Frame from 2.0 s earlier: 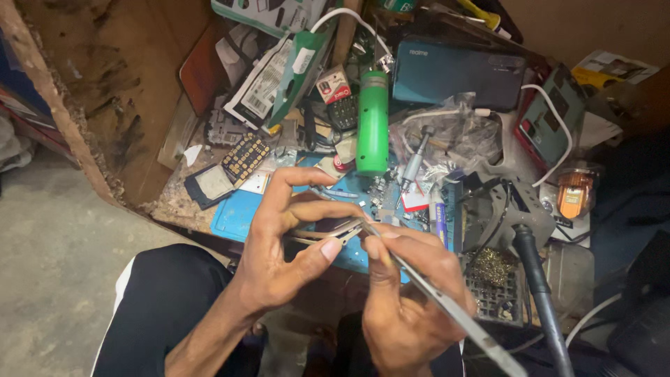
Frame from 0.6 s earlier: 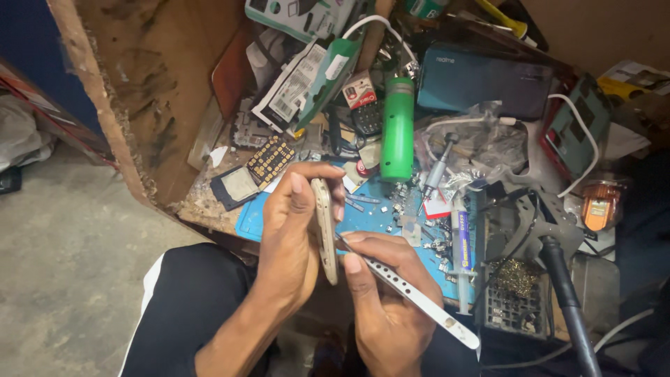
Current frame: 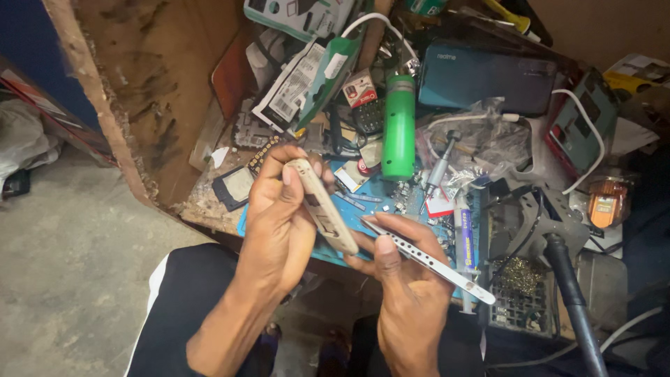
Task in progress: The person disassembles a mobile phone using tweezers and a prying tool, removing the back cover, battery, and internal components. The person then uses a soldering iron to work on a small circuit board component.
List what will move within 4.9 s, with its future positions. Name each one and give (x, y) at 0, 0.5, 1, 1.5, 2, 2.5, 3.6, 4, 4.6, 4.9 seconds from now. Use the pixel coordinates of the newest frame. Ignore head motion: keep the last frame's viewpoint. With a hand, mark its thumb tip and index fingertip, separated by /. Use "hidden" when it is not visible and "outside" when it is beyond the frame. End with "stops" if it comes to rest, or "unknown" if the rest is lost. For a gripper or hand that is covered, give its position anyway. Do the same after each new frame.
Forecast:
metal tweezers: (429, 262) (428, 272) (465, 277) (460, 276) (445, 264) (436, 258) (443, 256) (444, 245) (444, 256) (443, 253)
keypad phone body: (323, 207) (339, 195) (327, 189) (333, 191) (327, 192) (324, 193) (328, 193) (336, 193) (328, 190) (329, 190)
gold phone front cover: (318, 209) (336, 197) (330, 186) (335, 188) (329, 189) (326, 190) (329, 190) (338, 190) (329, 187) (330, 187)
left hand: (288, 168)/(303, 154) (347, 202)/(321, 148) (311, 182)/(303, 135) (314, 182)/(308, 138) (353, 203)/(302, 145) (348, 202)/(297, 152) (348, 196)/(305, 148) (358, 202)/(319, 146) (348, 190)/(307, 147) (348, 190)/(308, 146)
right hand: (384, 239)/(382, 222) (382, 239)/(384, 215) (419, 246)/(421, 231) (412, 248)/(416, 229) (406, 243)/(402, 229) (401, 241)/(398, 227) (407, 235)/(404, 224) (419, 230)/(411, 221) (412, 238)/(408, 223) (414, 237)/(409, 224)

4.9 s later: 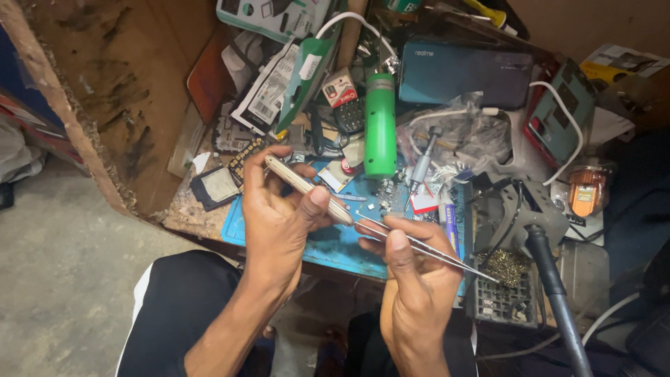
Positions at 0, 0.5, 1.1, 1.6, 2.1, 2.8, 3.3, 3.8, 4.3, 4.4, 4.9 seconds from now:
metal tweezers: (425, 249) (466, 264) (470, 288) (468, 291) (473, 285) (472, 270) (488, 270) (483, 261) (474, 243) (471, 238) (458, 233)
keypad phone body: (308, 192) (333, 204) (351, 211) (351, 210) (356, 217) (356, 212) (357, 213) (352, 222) (355, 226) (359, 225) (372, 222)
gold phone front cover: (309, 188) (336, 202) (356, 208) (356, 207) (362, 213) (364, 206) hidden hidden hidden hidden hidden
left hand: (326, 191)/(286, 148) (361, 229)/(321, 156) (378, 243)/(340, 184) (375, 243)/(340, 185) (375, 243)/(348, 194) (371, 239)/(347, 186) (370, 243)/(360, 179) (363, 240)/(369, 195) (362, 232)/(367, 213) (363, 234)/(367, 212) (356, 235)/(362, 226)
right hand: (396, 235)/(391, 222) (427, 241)/(435, 229) (412, 252)/(422, 249) (409, 251)/(422, 245) (404, 246)/(415, 247) (411, 244)/(424, 238) (423, 244)/(433, 234) (423, 234)/(423, 226) (417, 230)/(415, 227) (421, 227)/(419, 223) (412, 224)/(407, 221)

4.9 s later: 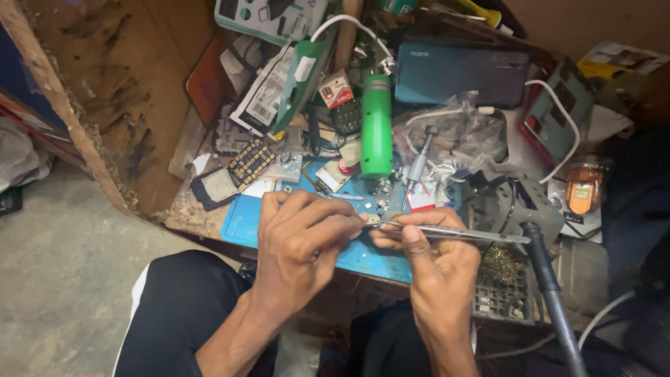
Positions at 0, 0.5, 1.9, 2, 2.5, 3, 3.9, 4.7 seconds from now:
metal tweezers: (452, 231) (449, 253) (437, 214) (442, 206) (443, 252) (441, 275) (452, 220) (452, 236)
keypad phone body: (366, 221) (368, 224) (366, 224) (367, 225) (363, 230) (361, 228) (339, 222) (339, 228)
left hand: (350, 234)/(356, 226) (350, 232)/(359, 218) (357, 232)/(358, 221) (357, 234)/(358, 223) (357, 236)/(357, 226) (352, 229)/(354, 222) (346, 228)/(347, 214) (346, 239)/(347, 221)
right hand: (407, 223)/(402, 220) (401, 235)/(400, 232) (393, 216)/(395, 223) (389, 216)/(391, 222) (390, 235)/(391, 240) (386, 248)/(392, 247) (393, 210)/(394, 215) (400, 225)/(399, 225)

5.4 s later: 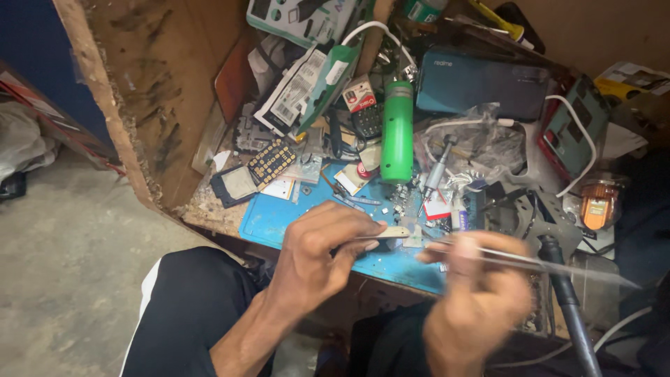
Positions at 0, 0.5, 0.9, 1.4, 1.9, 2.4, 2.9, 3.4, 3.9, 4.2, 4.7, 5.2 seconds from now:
metal tweezers: (529, 263) (500, 247) (491, 245) (492, 257) (495, 267) (453, 283) (450, 283) (444, 280) (444, 271) (450, 268) (451, 264) (456, 259)
keypad phone body: (377, 235) (377, 236) (377, 236) (380, 235) (364, 223) (371, 232) (394, 231) (390, 226) (396, 225) (404, 227) stops
gold phone front cover: (377, 237) (377, 238) (377, 239) (380, 237) (364, 225) (369, 230) (390, 229) (386, 224) (389, 224) (388, 223) (387, 222) (382, 218)
left hand: (367, 244)/(375, 229) (371, 245)/(377, 228) (372, 245)/(377, 230) (380, 243)/(377, 231) (369, 225)/(370, 215) (362, 206)/(371, 208) (399, 260)/(387, 207) (390, 251)/(381, 210) (396, 248)/(386, 208) (395, 245)/(387, 207) (392, 240)/(386, 206) (390, 238)/(379, 200)
right hand: (465, 237)/(466, 236) (452, 232)/(446, 235) (442, 233)/(437, 236) (438, 240)/(436, 240) (450, 242)/(450, 228) (404, 244)/(404, 221) (421, 243)/(416, 194) (420, 229)/(414, 190) (422, 225)/(413, 191) (427, 223)/(411, 192) (428, 221)/(408, 193) (430, 217)/(419, 188)

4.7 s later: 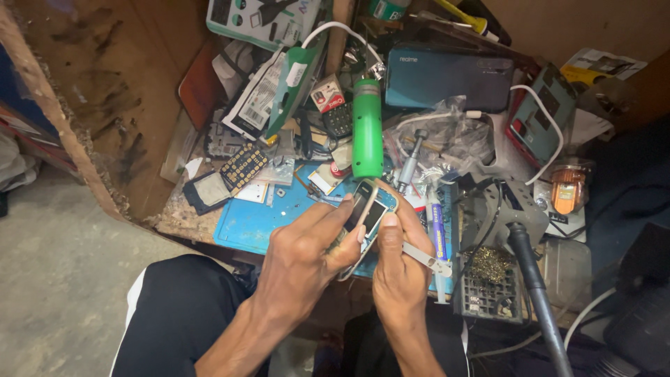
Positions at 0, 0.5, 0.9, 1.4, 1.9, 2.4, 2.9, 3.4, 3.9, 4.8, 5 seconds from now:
keypad phone body: (371, 222) (370, 219) (370, 219) (367, 224) (364, 225) (358, 228) (356, 225) (358, 228) (360, 230) (352, 244) (348, 242)
gold phone front cover: (353, 218) (348, 215) (349, 216) (313, 198) (309, 193) (309, 196) (251, 198) (268, 200) (261, 213) (297, 195) (297, 195)
left hand: (359, 236)/(351, 202) (357, 234)/(344, 196) (355, 231)/(346, 195) (302, 191)/(319, 174) (289, 183)/(315, 170) (297, 195)/(296, 168) (236, 191)/(241, 172) (257, 197)/(245, 180) (244, 212)/(231, 179) (342, 234)/(337, 198) (344, 232)/(339, 186)
right hand: (393, 215)/(375, 188) (395, 210)/(386, 182) (376, 224)/(385, 182) (380, 223)/(394, 176) (388, 215)/(392, 174) (378, 218)/(386, 177) (376, 222)/(393, 182) (378, 219)/(395, 186) (383, 220)/(399, 190) (368, 226)/(383, 193) (382, 223)/(381, 192)

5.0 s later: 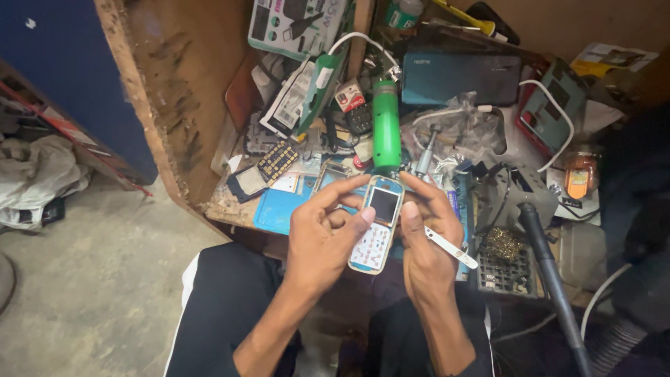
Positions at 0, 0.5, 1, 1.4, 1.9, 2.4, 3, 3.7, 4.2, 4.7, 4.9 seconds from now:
metal tweezers: (443, 243) (439, 246) (443, 246) (447, 245) (444, 246) (442, 251) (444, 252) (453, 247) (445, 229) (437, 241) (434, 238)
keypad phone body: (377, 224) (372, 215) (377, 213) (382, 213) (377, 218) (367, 225) (373, 230) (377, 233) (359, 229) stops
left hand: (374, 213)/(369, 174) (349, 205)/(349, 175) (369, 234)/(356, 194) (376, 238)/(359, 190) (333, 203)/(332, 192) (366, 217)/(353, 174) (372, 225)/(360, 180) (377, 231)/(369, 187) (359, 222)/(356, 177) (363, 217)/(355, 181) (363, 218)/(354, 185)
right hand: (408, 206)/(406, 180) (394, 213)/(406, 179) (398, 212)/(414, 177) (402, 211)/(415, 178) (397, 214)/(412, 179) (399, 215)/(397, 191) (402, 219)/(399, 199) (404, 213)/(404, 202) (505, 220)/(417, 201) (403, 223)/(411, 209) (405, 221)/(408, 213)

